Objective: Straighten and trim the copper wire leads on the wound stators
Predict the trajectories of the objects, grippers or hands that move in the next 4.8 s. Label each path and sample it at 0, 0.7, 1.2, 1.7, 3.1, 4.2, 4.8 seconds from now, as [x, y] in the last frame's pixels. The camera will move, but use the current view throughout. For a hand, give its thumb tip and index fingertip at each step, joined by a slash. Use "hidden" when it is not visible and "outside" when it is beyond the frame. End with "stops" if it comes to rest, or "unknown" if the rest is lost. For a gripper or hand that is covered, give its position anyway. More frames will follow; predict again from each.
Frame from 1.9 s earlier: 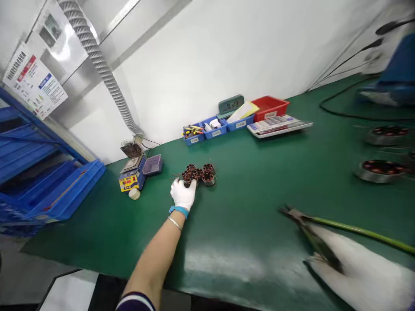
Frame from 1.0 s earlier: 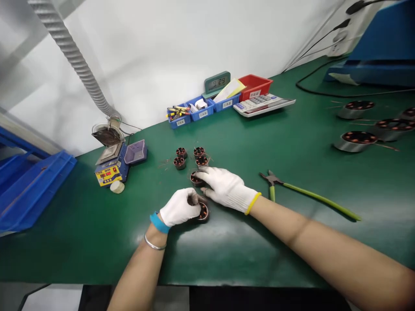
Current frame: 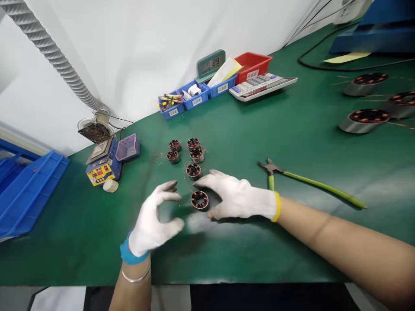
left hand: [177, 220]/[181, 202] [208, 202]/[199, 197] [202, 209]/[201, 196] [202, 211]/[203, 199] [200, 211]/[203, 202] [200, 209]/[202, 203] [200, 208]/[198, 205]
right hand: [206, 209]/[196, 185] [203, 190]/[202, 192] [211, 193]/[208, 194] [209, 190]/[211, 194] [215, 209]/[214, 212] [202, 193]/[207, 197] [202, 194]/[207, 197]

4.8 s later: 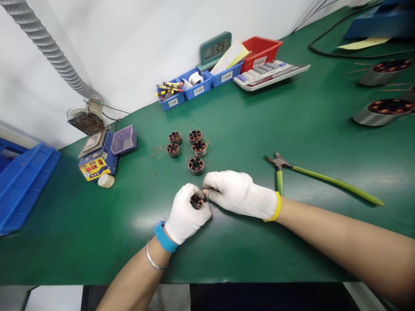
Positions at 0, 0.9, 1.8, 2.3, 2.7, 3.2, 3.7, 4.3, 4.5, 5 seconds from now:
copper-wound stator: [198, 200] [194, 205] [196, 205] [200, 208] [208, 205] [206, 210] [206, 209] [195, 205] [198, 209] [193, 201]
left hand: [203, 205]/[201, 201] [202, 225]/[192, 184] [204, 220]/[195, 202] [189, 194]/[200, 194] unknown
right hand: [205, 190]/[209, 192] [216, 205]/[202, 199] [207, 201]/[210, 207] [210, 204]/[216, 210] [211, 201]/[222, 204] [215, 204]/[222, 212] [216, 204]/[221, 213] [222, 189]/[213, 172] [221, 202]/[214, 206] [214, 221]/[200, 192]

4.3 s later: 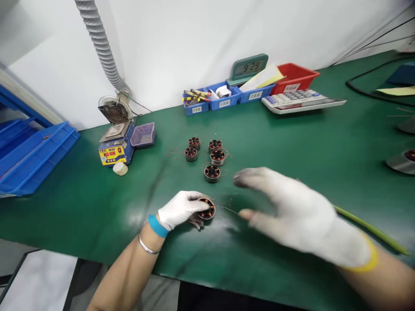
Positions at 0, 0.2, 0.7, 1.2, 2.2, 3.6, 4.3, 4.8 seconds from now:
copper-wound stator: [206, 209] [208, 214] [205, 205] [207, 205] [210, 213] [215, 218] [215, 217] [212, 213]
left hand: [214, 207]/[213, 204] [214, 211]/[216, 208] [190, 175]/[195, 180] [217, 215]/[207, 180] [203, 197]/[205, 200] [223, 233]/[215, 180] [224, 232]/[216, 181] [220, 224]/[213, 178]
right hand: [240, 198]/[233, 181] [234, 212]/[225, 214] [224, 228]/[212, 198] [217, 197]/[206, 179] [231, 199]/[218, 184] [227, 188]/[231, 195] [227, 199]/[227, 203] [229, 200]/[229, 200]

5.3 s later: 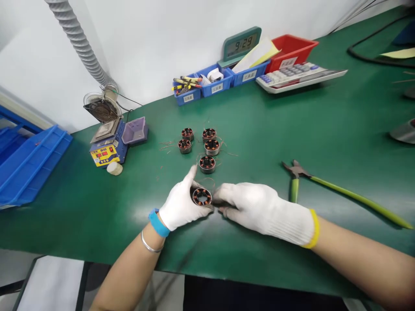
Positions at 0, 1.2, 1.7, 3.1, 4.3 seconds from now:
copper-wound stator: [201, 197] [199, 219] [211, 206] [216, 208] [203, 202]
left hand: [209, 206]/[194, 164] [199, 187]/[199, 188] [215, 212]/[213, 197] [213, 200]/[226, 219] [211, 208]/[195, 197]
right hand: [224, 205]/[217, 201] [216, 218]/[217, 221] [229, 208]/[228, 211] [232, 201]/[232, 206] [222, 183]/[216, 169]

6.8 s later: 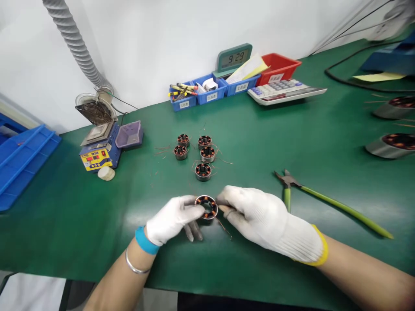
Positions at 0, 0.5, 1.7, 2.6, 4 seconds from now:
copper-wound stator: [206, 208] [215, 226] [208, 203] [204, 215] [202, 213]
left hand: [208, 207]/[207, 203] [204, 252]/[206, 255] [191, 190]/[191, 200] [210, 222]/[203, 213] [212, 218]/[199, 185]
right hand: [225, 204]/[222, 207] [225, 212]/[224, 218] [228, 201]/[222, 202] [225, 193]/[229, 185] unknown

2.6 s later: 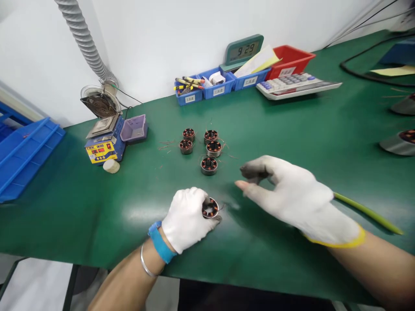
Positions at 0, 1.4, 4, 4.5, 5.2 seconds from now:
copper-wound stator: [209, 208] [207, 206] [208, 206] [207, 205] [199, 214]
green-handled cutting pliers: [353, 205] [353, 205] [275, 227] [287, 228] [305, 230]
left hand: [215, 215]/[208, 206] [218, 211]/[205, 179] [213, 204]/[216, 208] [213, 204]/[215, 203] [188, 217]/[209, 196]

